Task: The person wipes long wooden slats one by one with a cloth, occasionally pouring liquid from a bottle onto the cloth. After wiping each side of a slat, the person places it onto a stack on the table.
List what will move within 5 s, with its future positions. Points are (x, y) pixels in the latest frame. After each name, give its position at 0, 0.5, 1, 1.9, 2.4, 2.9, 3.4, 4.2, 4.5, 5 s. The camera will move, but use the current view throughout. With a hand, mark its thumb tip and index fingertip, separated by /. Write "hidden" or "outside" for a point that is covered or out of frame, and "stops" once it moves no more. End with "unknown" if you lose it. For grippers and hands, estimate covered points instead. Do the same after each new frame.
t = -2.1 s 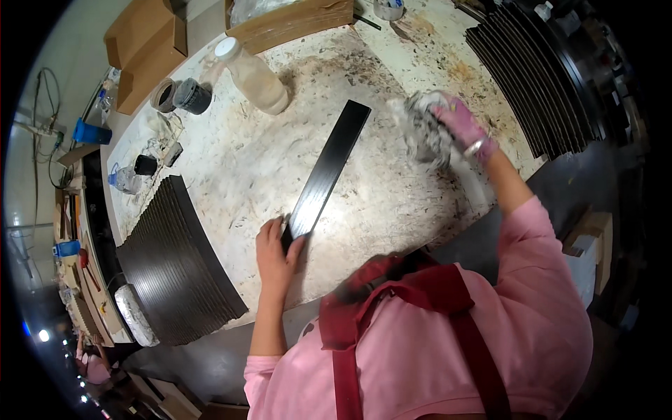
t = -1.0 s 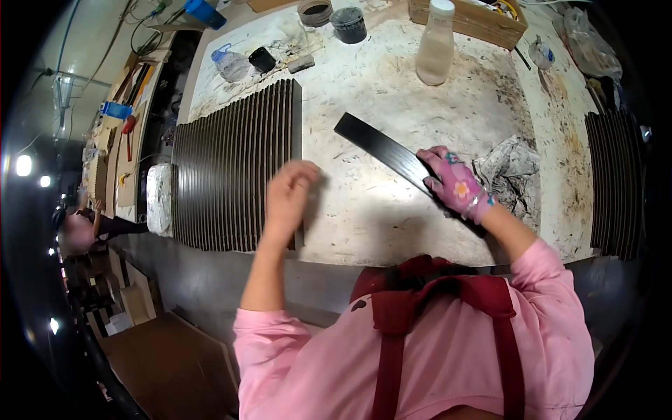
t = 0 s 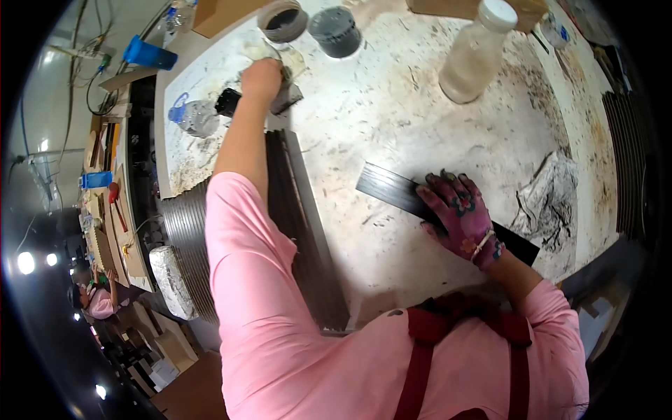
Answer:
long black wooden slat: (449, 211) (447, 213) (449, 215) (451, 214) (464, 217) (464, 217) (456, 214) (472, 210) (471, 209) (462, 238)
small cotton swab: (275, 61) (338, 132) (350, 145) (302, 147) (284, 171) (274, 206) (299, 208) (301, 179) (285, 105) hidden
left hand: (278, 72)/(277, 70) (341, 128)/(335, 131) (353, 142)/(345, 149) (304, 140)/(298, 147) (282, 169)/(278, 169) (270, 206)/(268, 202) (284, 204)/(291, 205) (289, 173)/(293, 180) (284, 101)/(287, 107) (399, 219)/(418, 226)
right hand: (431, 225)/(424, 189) (429, 224)/(422, 188) (429, 224)/(421, 186) (441, 224)/(438, 188) (599, 237)/(602, 221) (571, 247)/(570, 227) (514, 263)/(520, 231) (525, 243)/(504, 251) (524, 252)/(504, 257) (509, 305)/(514, 272)

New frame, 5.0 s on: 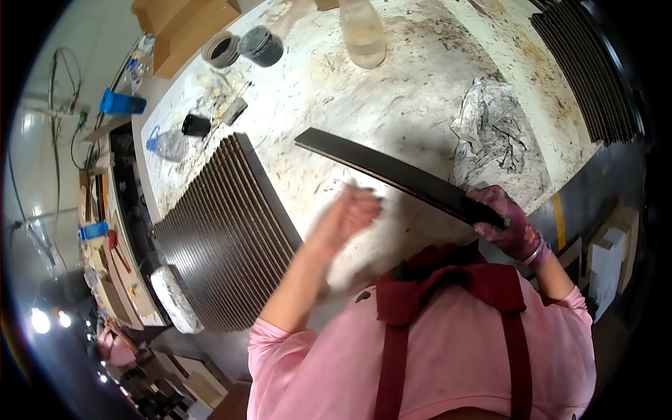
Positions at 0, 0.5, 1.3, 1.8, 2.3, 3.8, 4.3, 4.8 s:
long black wooden slat: (399, 175) (320, 158) (384, 266) (375, 267) (317, 242) (371, 162) (373, 151) (380, 154)
stained white cloth: (494, 134) (477, 129) (411, 138) (412, 128) (425, 137) (429, 108) stops
left hand: (340, 178)/(364, 183) (300, 133)/(327, 141) (384, 259)/(391, 263) (367, 262)/(382, 267) (301, 233)/(328, 233) (363, 178)/(385, 182) (312, 105)/(246, 57) (291, 84)/(285, 63)
right hand: (478, 230)/(471, 195) (474, 126)/(471, 95) (399, 144)/(397, 132) (393, 128)/(397, 123) (417, 124)/(409, 111) (364, 176)/(355, 130) (349, 173)/(342, 103) (353, 167)/(350, 104)

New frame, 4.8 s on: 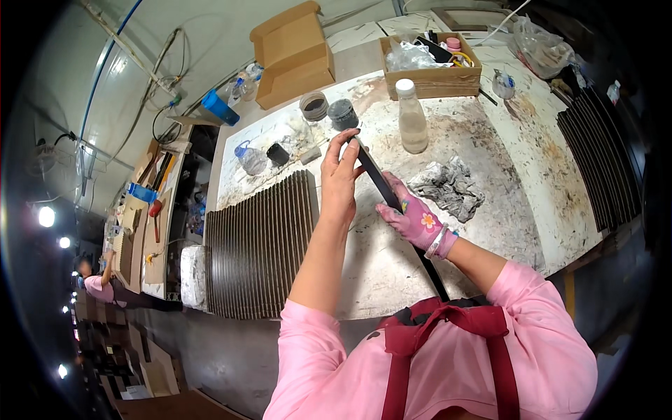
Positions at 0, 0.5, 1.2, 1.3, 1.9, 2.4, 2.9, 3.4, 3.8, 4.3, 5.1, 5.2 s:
long black wooden slat: (400, 210) (383, 225) (362, 237) (361, 232) (368, 222) (601, 155) (623, 144) (622, 150) (622, 150) hidden hidden hidden
stained white cloth: (447, 189) (447, 189) (385, 211) (395, 244) (496, 235) (496, 235) (496, 235) (475, 233) (491, 232) (505, 228) (509, 178) (494, 202)
left hand: (355, 145)/(355, 133) (320, 150)/(324, 149) (300, 169)/(297, 181) (303, 165)/(299, 178) (275, 167)/(281, 166) (379, 169)/(373, 161) (334, 214)/(322, 203) (306, 247)/(287, 232) (301, 245)/(289, 237) (419, 221)/(415, 211) (457, 211)/(443, 190) (475, 204)/(471, 194)
right hand: (378, 208)/(388, 170) (372, 209)/(370, 189) (389, 231)/(385, 215) (389, 266)/(385, 249) (427, 262)/(431, 222) (616, 217)/(626, 197) (628, 184)/(632, 173) (456, 258)/(452, 224) (473, 252)/(474, 226) (518, 210)/(518, 207) (546, 167)/(537, 154) (531, 188)/(523, 169)

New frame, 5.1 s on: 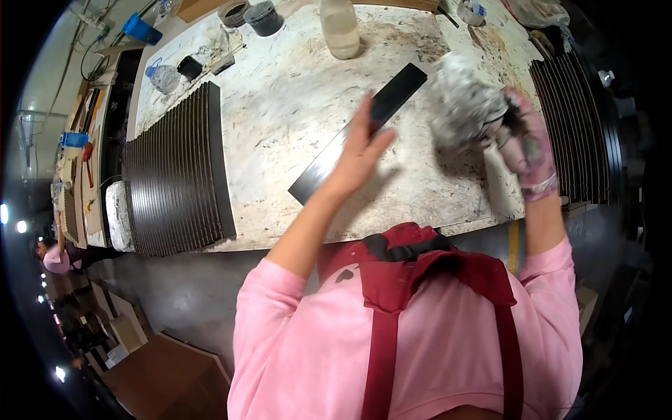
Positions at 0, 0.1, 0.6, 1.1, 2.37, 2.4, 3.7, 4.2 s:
stained white cloth: (464, 103) (438, 126) (435, 181) (452, 146) (436, 160) (434, 153) (346, 134) (344, 145)
clear bottle with white cap: (339, 24) (339, 24) (339, 24) (348, 12) (409, 118) (405, 112) (351, 32) (351, 32)
left hand: (388, 128)/(374, 101) (413, 124)/(412, 112) (431, 119)/(424, 115) (363, 40)/(336, 12) (351, 118)/(394, 91) (356, 114)/(391, 84) (310, 208)/(290, 188) (307, 210)/(288, 188)
right hand: (515, 106)/(506, 87) (492, 123)/(485, 99) (453, 155)/(429, 148) (470, 155)/(460, 145) (450, 153)/(438, 141) (451, 145)/(436, 135) (353, 152)/(343, 133) (354, 161)/(341, 146)

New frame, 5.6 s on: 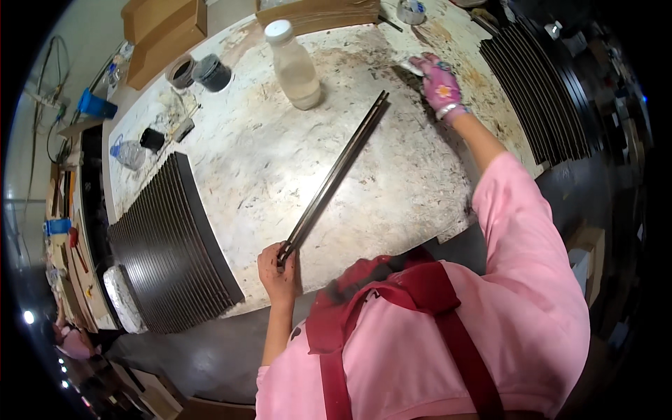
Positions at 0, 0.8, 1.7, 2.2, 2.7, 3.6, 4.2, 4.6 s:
long black wooden slat: (334, 176) (327, 184) (316, 172) (312, 184) (315, 187) (399, 90) (576, 73) (566, 73)
stained white cloth: (418, 76) (420, 77) (366, 69) (332, 132) (348, 77) (350, 85) stops
left hand: (291, 254)/(284, 245) (293, 255)/(281, 237) (271, 259)/(277, 247) (272, 266)/(279, 258) (272, 271)/(279, 262) (394, 229)/(387, 204) (387, 218)/(388, 202) (225, 218)/(210, 207)
right hand: (424, 78)/(408, 63) (424, 81)/(406, 63) (379, 74)/(366, 60) (335, 142)/(321, 135) (366, 95)/(359, 73) (387, 166)/(415, 129) (586, 125)/(594, 101) (578, 110)/(580, 94)

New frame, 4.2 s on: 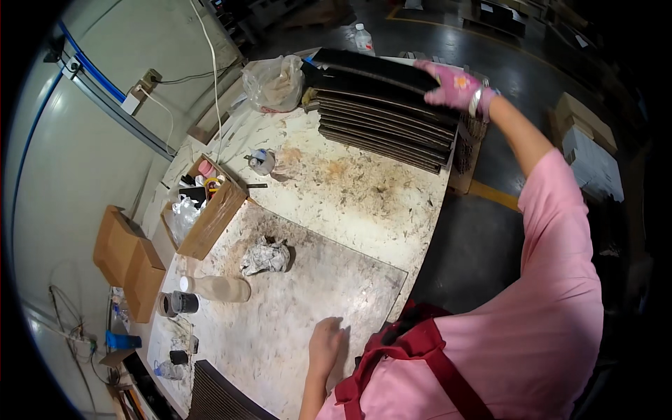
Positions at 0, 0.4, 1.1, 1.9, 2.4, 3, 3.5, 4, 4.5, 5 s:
long black wooden slat: (380, 71) (390, 67) (404, 71) hidden hidden hidden hidden hidden hidden hidden
long black wooden slat: hidden hidden hidden (292, 355) (288, 328) (291, 322) (290, 328) (288, 323) (286, 332) (283, 332)
stained white cloth: (266, 255) (266, 255) (264, 257) (271, 235) (307, 214) (314, 200) (295, 270) (312, 207) (296, 248) (284, 273)
left hand: (342, 333)/(337, 321) (249, 385)/(235, 383) (263, 417)/(248, 419) (293, 398)/(295, 397) (286, 387)/(269, 383) (307, 381)/(284, 377) (308, 381)/(277, 378) (305, 381)/(278, 378) (294, 388)/(286, 382) (294, 384)/(286, 380)
right hand: (429, 101)/(417, 66) (427, 82)/(418, 64) (287, 264)/(265, 239) (259, 257)/(257, 239) (292, 219)/(299, 200) (307, 212)/(305, 202) (291, 284)/(285, 282) (308, 219)/(306, 210) (286, 263)/(277, 252) (279, 289)/(270, 281)

